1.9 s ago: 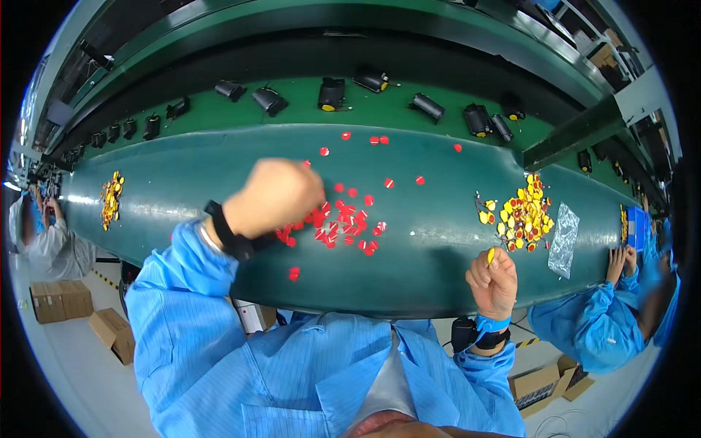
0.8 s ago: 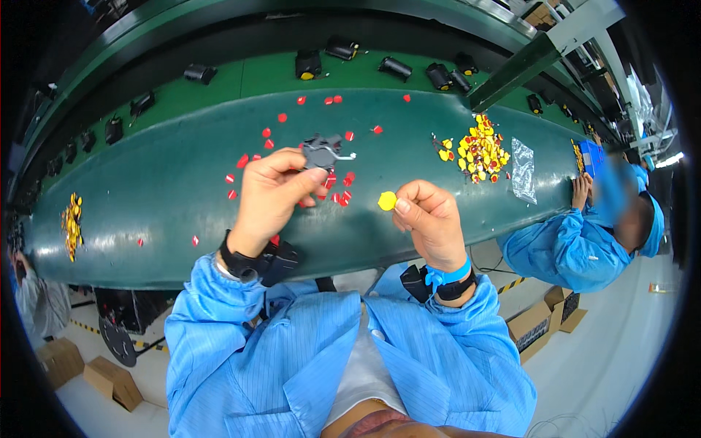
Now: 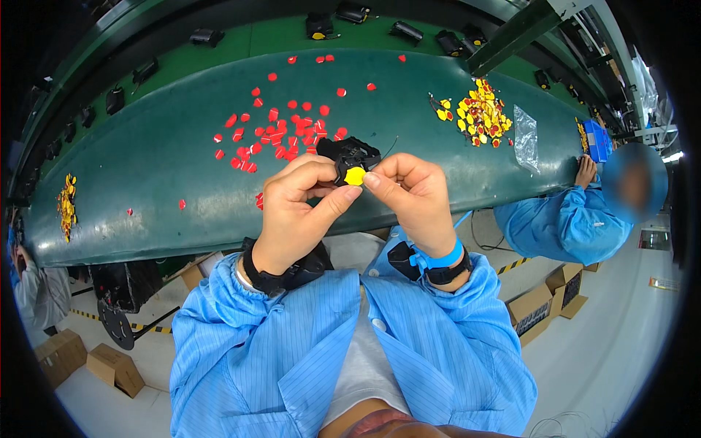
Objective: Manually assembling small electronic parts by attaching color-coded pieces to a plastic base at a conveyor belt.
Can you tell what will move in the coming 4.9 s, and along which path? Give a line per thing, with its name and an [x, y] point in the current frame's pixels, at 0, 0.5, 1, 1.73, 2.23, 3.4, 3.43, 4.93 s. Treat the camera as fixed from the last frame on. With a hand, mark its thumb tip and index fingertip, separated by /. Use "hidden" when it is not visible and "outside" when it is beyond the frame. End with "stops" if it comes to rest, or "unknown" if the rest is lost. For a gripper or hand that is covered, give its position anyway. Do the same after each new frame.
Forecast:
black plastic housing: [350, 155] [337, 151] [258, 17] [290, 8] stops
black plastic housing: [115, 100] [115, 100] [115, 100] [115, 100] [115, 100] [115, 100] [115, 100] [332, 147]
yellow disc with wire: [355, 175] [346, 172] [316, 87] [290, 14] stops
yellow disc with wire: hidden hidden hidden [468, 60] [378, 135] [347, 143] [353, 139] [347, 161]
left hand: [355, 190]/[345, 178] [340, 176]/[333, 181] [256, 35]/[254, 28] [313, 65]/[314, 61] [370, 138]/[372, 139] [268, 145]/[269, 139] [265, 154]/[267, 146] [334, 181]/[328, 163]
right hand: [369, 177]/[371, 182] [350, 183]/[356, 187] [464, 114]/[465, 112] [465, 76]/[468, 74] [386, 133]/[384, 126] [383, 161]/[382, 170] [385, 159]/[385, 168] [364, 168]/[362, 174]

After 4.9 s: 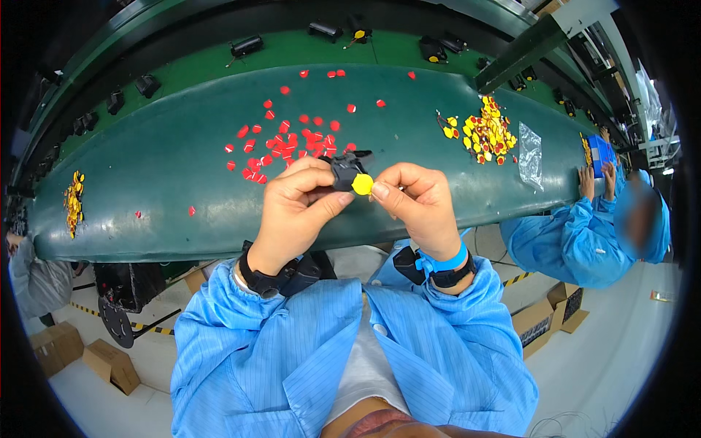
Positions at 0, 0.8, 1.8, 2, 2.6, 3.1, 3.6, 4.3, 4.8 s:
black plastic housing: [348, 170] [365, 180] [215, 49] [222, 49] [239, 46] stops
yellow disc with wire: [363, 184] [371, 197] hidden hidden [242, 54] stops
yellow disc with wire: hidden hidden hidden [473, 121] [447, 111] [381, 171] [377, 177] [372, 185] [426, 182]
left hand: [347, 200]/[341, 181] [363, 202]/[351, 203] [214, 55]/[214, 48] [220, 56]/[223, 42] [278, 117]/[283, 105] [381, 183]/[384, 168] [363, 209]/[392, 190] [363, 190]/[366, 188] [304, 174]/[303, 170]
right hand: [376, 188]/[374, 194] [376, 201]/[381, 209] [481, 150]/[481, 149] [477, 131]/[479, 128] [463, 115]/[467, 113] [402, 189]/[402, 180] [387, 202]/[377, 207] [380, 193]/[378, 196] [434, 190]/[429, 192]

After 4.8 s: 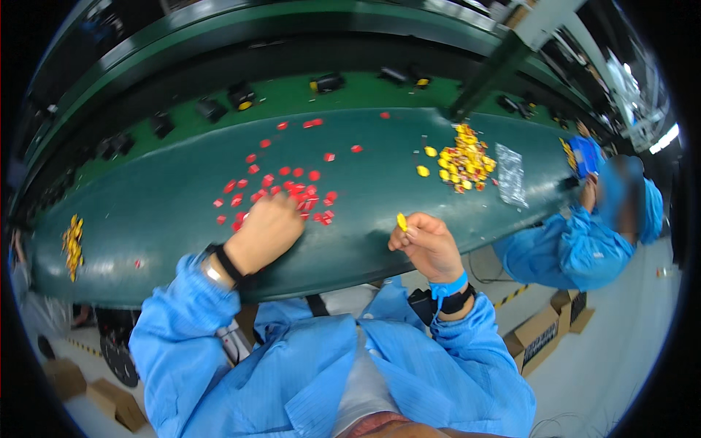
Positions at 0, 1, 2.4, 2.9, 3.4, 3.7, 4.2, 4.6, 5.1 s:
black plastic housing: [122, 143] [122, 143] [180, 131] [356, 224] [381, 250] [377, 245] [362, 244] [361, 248] [370, 249]
yellow disc with wire: [402, 222] [413, 196] [411, 192] [382, 234] [389, 262] [382, 254] [369, 261] [366, 267] [376, 267]
left hand: [287, 224]/[287, 220] [186, 223]/[185, 212] [174, 135]/[169, 127] [345, 248]/[339, 235] [363, 265]/[365, 246] [363, 263]/[362, 245] [352, 264]/[355, 245] [352, 267]/[356, 254] [359, 266]/[363, 251]
right hand: [411, 229]/[406, 232] [424, 205]/[421, 209] [421, 203]/[418, 208] [387, 235]/[381, 240] [392, 262]/[395, 264] [387, 255]/[390, 255] [377, 257]/[379, 256] [373, 261]/[377, 258] [381, 261]/[383, 262]

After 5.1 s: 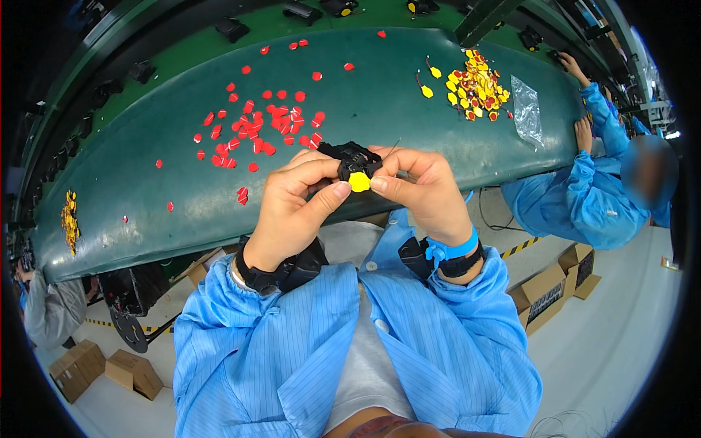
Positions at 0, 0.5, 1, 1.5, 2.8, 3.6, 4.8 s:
black plastic housing: [353, 160] [344, 156] [195, 35] [203, 27] [228, 3] stops
black plastic housing: hidden hidden hidden hidden [122, 65] [122, 65] [153, 55]
yellow disc with wire: [359, 182] [349, 179] [243, 69] [206, 35] [229, 11] stops
yellow disc with wire: [435, 72] [435, 72] [435, 72] hidden [350, 154] [413, 145] [430, 140]
left hand: [347, 190]/[352, 172] [350, 189]/[344, 178] [203, 58]/[200, 50] [203, 42]/[203, 33] [334, 171]/[335, 162] [306, 150]/[301, 145] [147, 53]/[139, 56]
right hand: [375, 184]/[378, 186] [365, 187]/[372, 186] [435, 104]/[437, 94] [431, 75]/[436, 73] [359, 160]/[356, 170] [416, 137]/[415, 146] [424, 121]/[422, 128]

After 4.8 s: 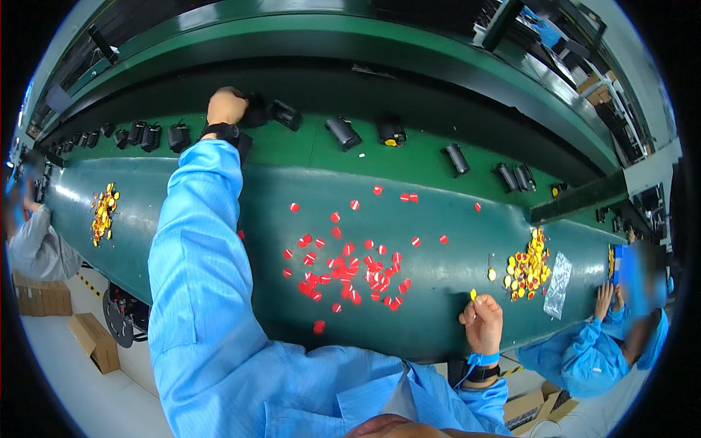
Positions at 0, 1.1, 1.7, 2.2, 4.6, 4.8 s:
black plastic housing: [252, 109] [479, 375] [452, 412] [450, 385] [353, 129] [365, 136]
yellow disc with wire: [473, 295] [454, 338] [434, 379] [442, 357] hidden [374, 141]
left hand: [244, 97]/[234, 94] [421, 351]/[441, 339] [420, 378]/[438, 349] [420, 357]/[419, 342] [340, 130]/[341, 119] [344, 130]/[345, 115]
right hand: [481, 298]/[476, 304] [466, 350]/[460, 351] [448, 385]/[452, 381] [451, 364]/[447, 363] [527, 266]/[532, 261] [504, 263]/[511, 254]

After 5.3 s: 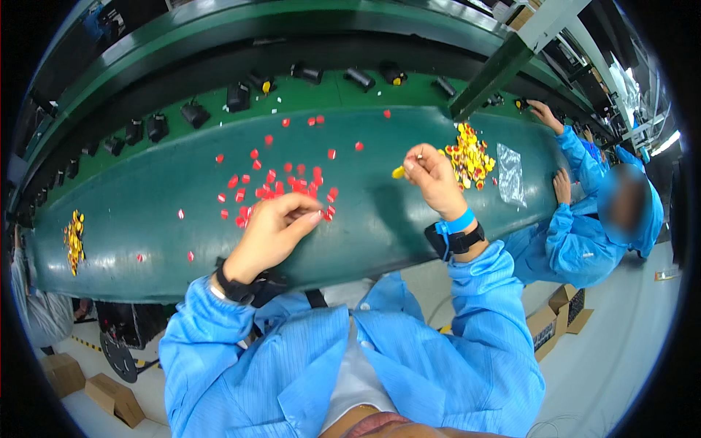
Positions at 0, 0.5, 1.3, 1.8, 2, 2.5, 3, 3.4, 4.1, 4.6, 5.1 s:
black plastic housing: [158, 127] [158, 127] [158, 127] [158, 127] [158, 127] [193, 110] [228, 114] [337, 218] [358, 243] [349, 228] [256, 88]
yellow disc with wire: [399, 172] [346, 231] [356, 234] [419, 193] [427, 194] [418, 203] [417, 199] [358, 224] [350, 239] [340, 238] [254, 104]
left hand: [318, 222]/[318, 212] [343, 233]/[345, 226] [348, 235]/[351, 238] [295, 230]/[295, 223] [274, 237]/[271, 233] [191, 101]/[184, 115] [239, 141]/[232, 134] [332, 230]/[330, 208] [353, 255]/[340, 248] [344, 241]/[334, 240] [251, 105]/[247, 98]
right hand: [405, 162]/[406, 161] [372, 250]/[370, 235] [370, 246]/[369, 237] [427, 201]/[426, 190] [438, 196]/[435, 188] [426, 203]/[426, 200] [426, 202]/[427, 206] [372, 228]/[372, 228] [364, 246]/[367, 249] [351, 247]/[355, 247] [433, 187]/[434, 177]

